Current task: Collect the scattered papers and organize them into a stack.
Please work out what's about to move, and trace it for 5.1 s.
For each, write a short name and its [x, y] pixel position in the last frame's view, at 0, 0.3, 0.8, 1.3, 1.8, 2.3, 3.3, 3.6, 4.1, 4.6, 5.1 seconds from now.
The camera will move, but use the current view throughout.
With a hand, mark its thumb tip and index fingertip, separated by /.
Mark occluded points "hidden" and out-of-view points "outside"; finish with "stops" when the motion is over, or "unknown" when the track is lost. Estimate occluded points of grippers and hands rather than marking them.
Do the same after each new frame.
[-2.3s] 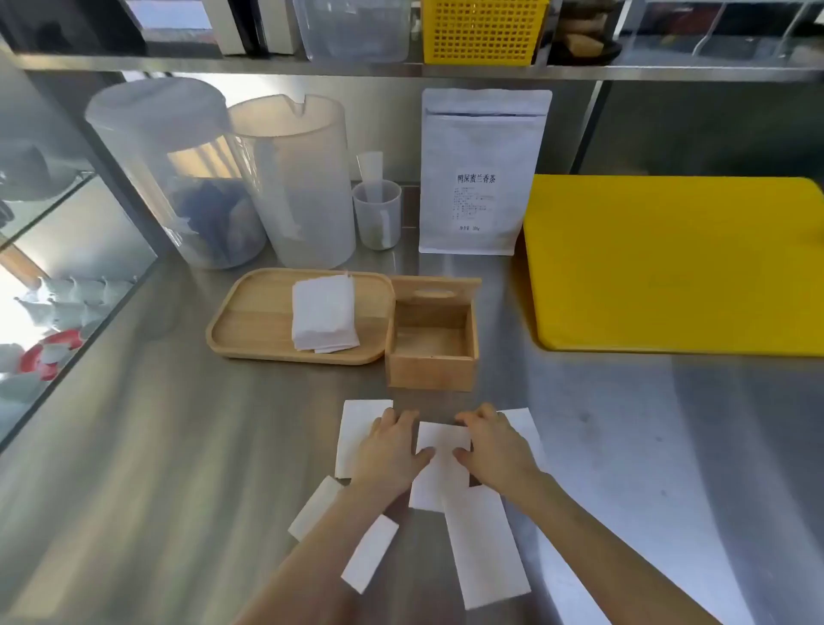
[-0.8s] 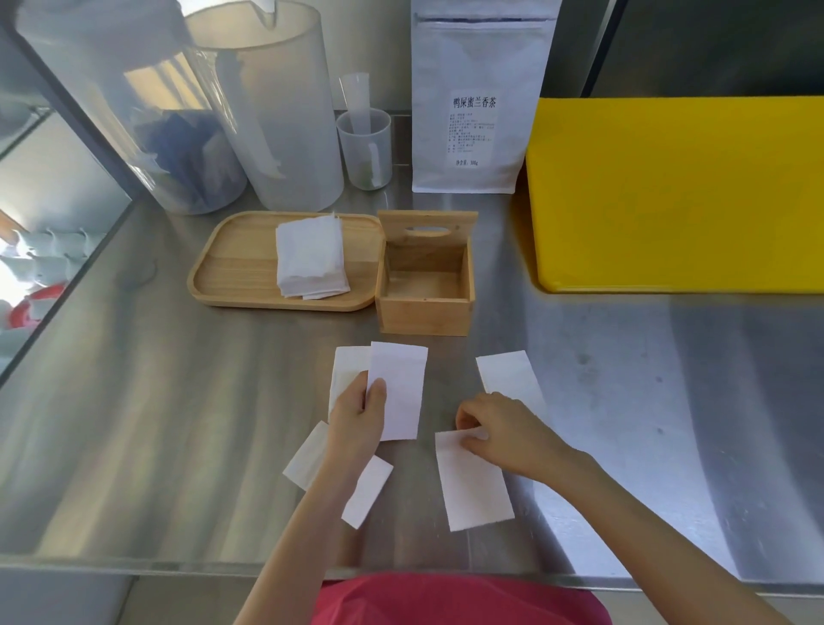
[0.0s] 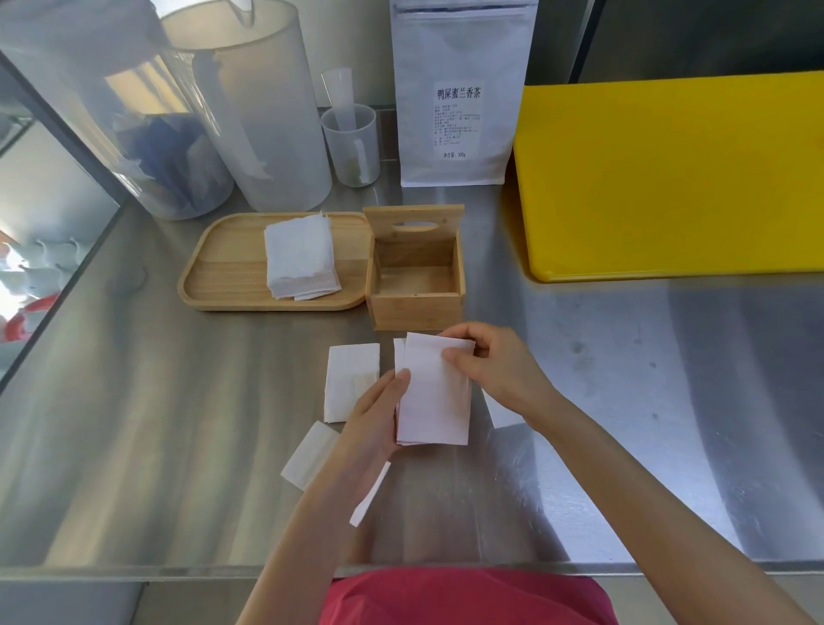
white paper sheet: [435, 389] [433, 392] [426, 393] [423, 395] [401, 389] hidden hidden hidden hidden hidden hidden
white paper sheet: [502, 410] [502, 410] [502, 410] [506, 387] [465, 391] [403, 403] [264, 418] [257, 425] [273, 413] [326, 418] hidden
white paper sheet: [322, 464] [322, 464] [322, 464] [322, 464] [322, 464] [322, 464] [322, 464] [320, 489] [374, 434] [355, 372] [356, 396]
left hand: [407, 370]/[432, 365] [415, 379]/[435, 371] [403, 382]/[424, 369] [400, 381]/[419, 372] [379, 380]/[400, 364] [391, 380]/[412, 376] [282, 403]/[290, 383] [280, 406]/[286, 387] [285, 404]/[293, 385] [338, 397]/[349, 368] [332, 385]/[355, 373]
right hand: [442, 343]/[434, 333] [436, 344]/[430, 332] [470, 341]/[468, 326] [496, 371]/[501, 346] [447, 363]/[451, 354] [400, 376]/[408, 356] [363, 433]/[373, 426] [357, 452]/[368, 427] [413, 403]/[410, 397] [398, 371]/[392, 357] [387, 395]/[385, 383]

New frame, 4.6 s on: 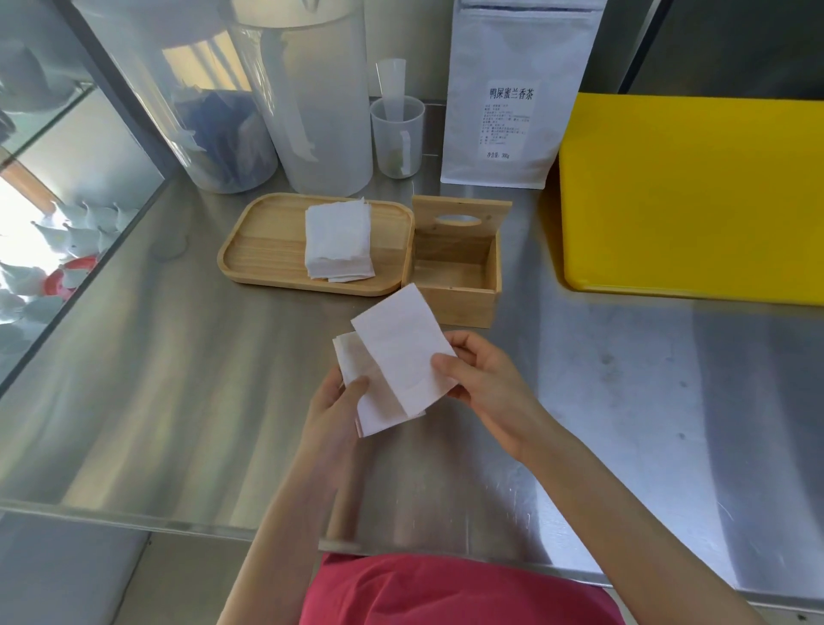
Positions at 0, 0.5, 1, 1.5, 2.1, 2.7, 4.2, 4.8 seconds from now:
white paper sheet: [406, 348] [396, 375] [366, 379] [322, 383] [326, 388] hidden hidden hidden
white paper sheet: [382, 361] [382, 361] [382, 361] [377, 366] [391, 361] [394, 385] [402, 387] [424, 372]
left hand: [368, 379]/[380, 352] [362, 366]/[384, 358] [352, 373]/[370, 358] [308, 379]/[321, 366] [315, 383]/[324, 370] [358, 370]/[387, 362] [388, 369]/[399, 369] [391, 356]/[399, 353]
right hand: [430, 359]/[426, 344] [416, 381]/[415, 369] [392, 385]/[396, 396] [389, 369]/[408, 338] [411, 362]/[409, 335] [410, 386]/[411, 355] [412, 402]/[413, 404] [453, 367]/[457, 368]

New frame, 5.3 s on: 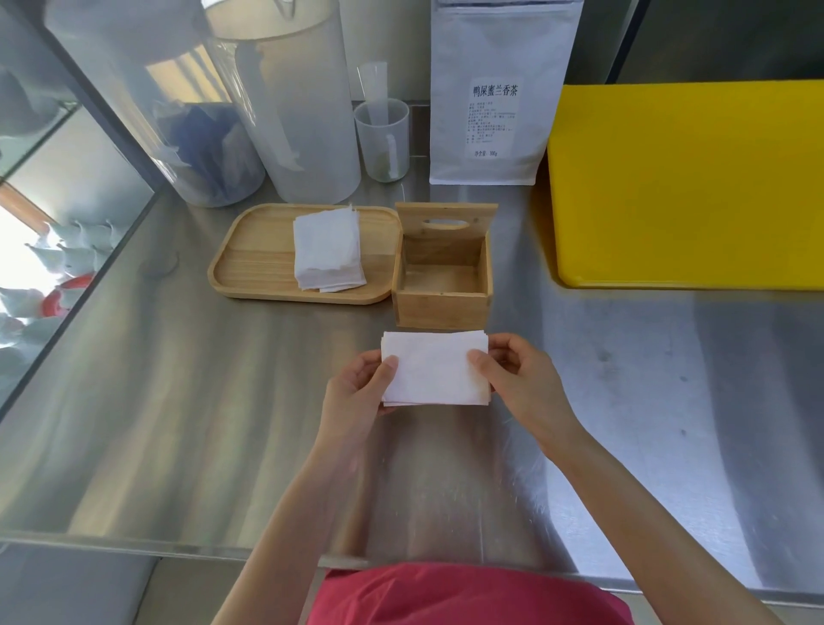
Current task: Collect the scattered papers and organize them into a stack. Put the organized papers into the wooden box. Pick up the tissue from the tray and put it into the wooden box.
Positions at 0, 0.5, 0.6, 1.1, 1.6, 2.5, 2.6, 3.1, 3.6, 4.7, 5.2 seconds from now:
white paper sheet: [435, 367] [441, 280] [441, 268] [443, 273] [442, 285] [444, 276] stops
wooden box lid with oval slot: [445, 220] [445, 220] [445, 220] [445, 220] [445, 220] [446, 226] [446, 216] [446, 203] [442, 198] [448, 193] [448, 193]
left hand: [393, 359]/[401, 357] [406, 264]/[398, 266] [407, 252]/[398, 254] [415, 255]/[407, 241] [412, 267]/[407, 262] [401, 261]/[405, 245] [399, 262]/[400, 242] [400, 264]/[400, 243] [383, 256]/[380, 240] [317, 238]/[307, 260] [312, 238]/[312, 258]
right hand: [471, 349]/[475, 339] [472, 260]/[481, 246] [470, 251]/[478, 239] [472, 255]/[469, 247] [476, 250]/[475, 252] [474, 226]/[489, 234] [479, 209]/[497, 207] [482, 180]/[489, 180] [452, 184]/[490, 136] [330, 239]/[361, 245] [328, 243]/[345, 245]

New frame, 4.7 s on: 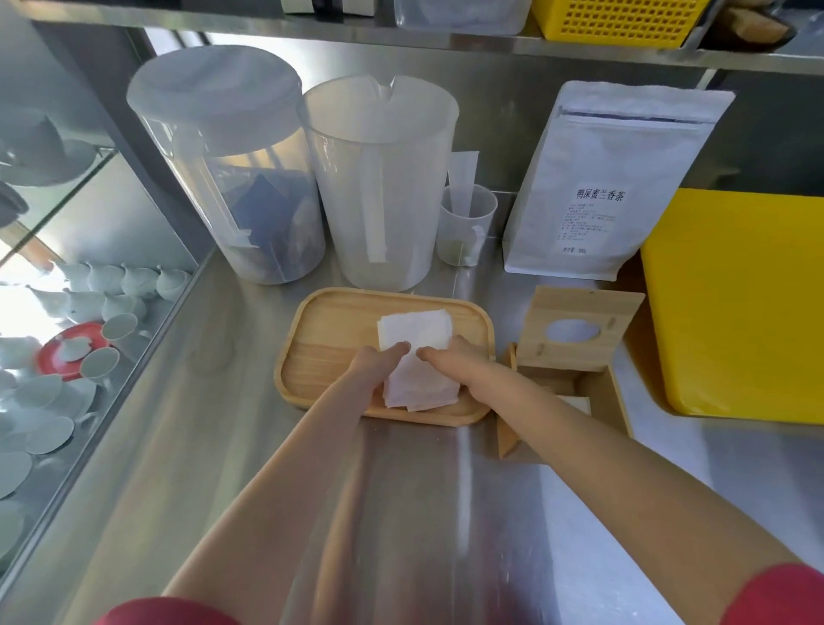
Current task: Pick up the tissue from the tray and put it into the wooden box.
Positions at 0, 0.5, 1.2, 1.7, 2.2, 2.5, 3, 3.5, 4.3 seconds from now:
stack of white tissues: [417, 357] [410, 358] [445, 374] [538, 415] [582, 420] [590, 406] [591, 383] [577, 386] [559, 391]
left hand: [407, 344]/[384, 360] [402, 345]/[390, 358] [444, 361]/[451, 366] [522, 404]/[530, 396] [576, 421]/[544, 377] [571, 403]/[564, 379] [556, 375]/[533, 369] [546, 379]/[524, 372] [532, 390]/[507, 372]
right hand: [421, 347]/[445, 346] [421, 352]/[431, 348] [461, 368]/[465, 351] [611, 439]/[576, 436] [612, 435]/[604, 427] [609, 425]/[600, 383] [613, 385]/[625, 355] [605, 383]/[610, 368] [571, 400]/[602, 376]

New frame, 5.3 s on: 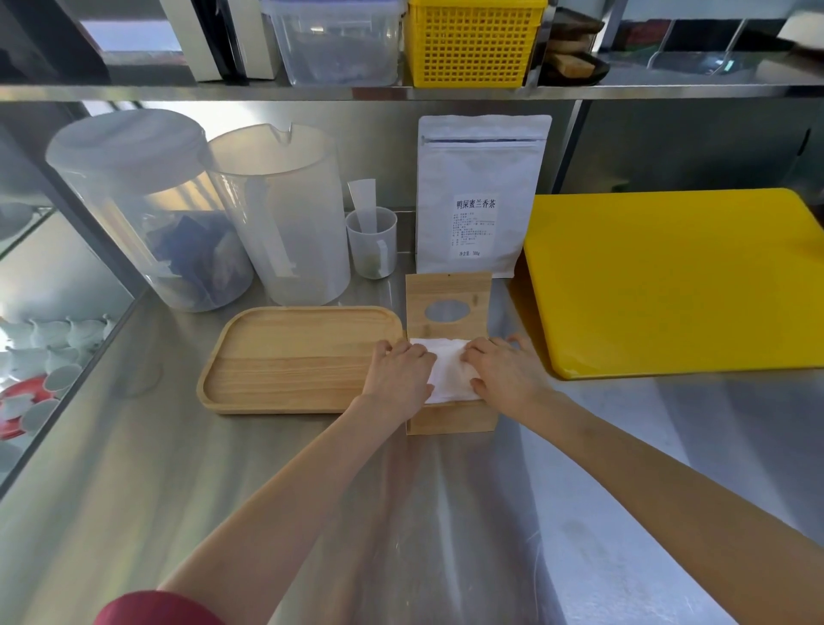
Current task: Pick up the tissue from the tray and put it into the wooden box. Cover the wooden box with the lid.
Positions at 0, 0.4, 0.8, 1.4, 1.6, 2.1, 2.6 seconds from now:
wooden box lid with oval slot: [448, 308] [448, 308] [448, 308] [448, 308] [448, 307] [450, 319] [451, 365]
left hand: [431, 375]/[431, 351] [431, 377]/[422, 350] [425, 384]/[416, 357] [417, 319]/[412, 291] [412, 302]/[409, 251] [411, 297]/[419, 291] [415, 384]/[426, 370]
right hand: [472, 372]/[460, 349] [460, 358]/[448, 338] [472, 374]/[460, 350] [489, 314]/[480, 294] [483, 291]/[483, 247] [487, 294]/[477, 283] [493, 392]/[483, 377]

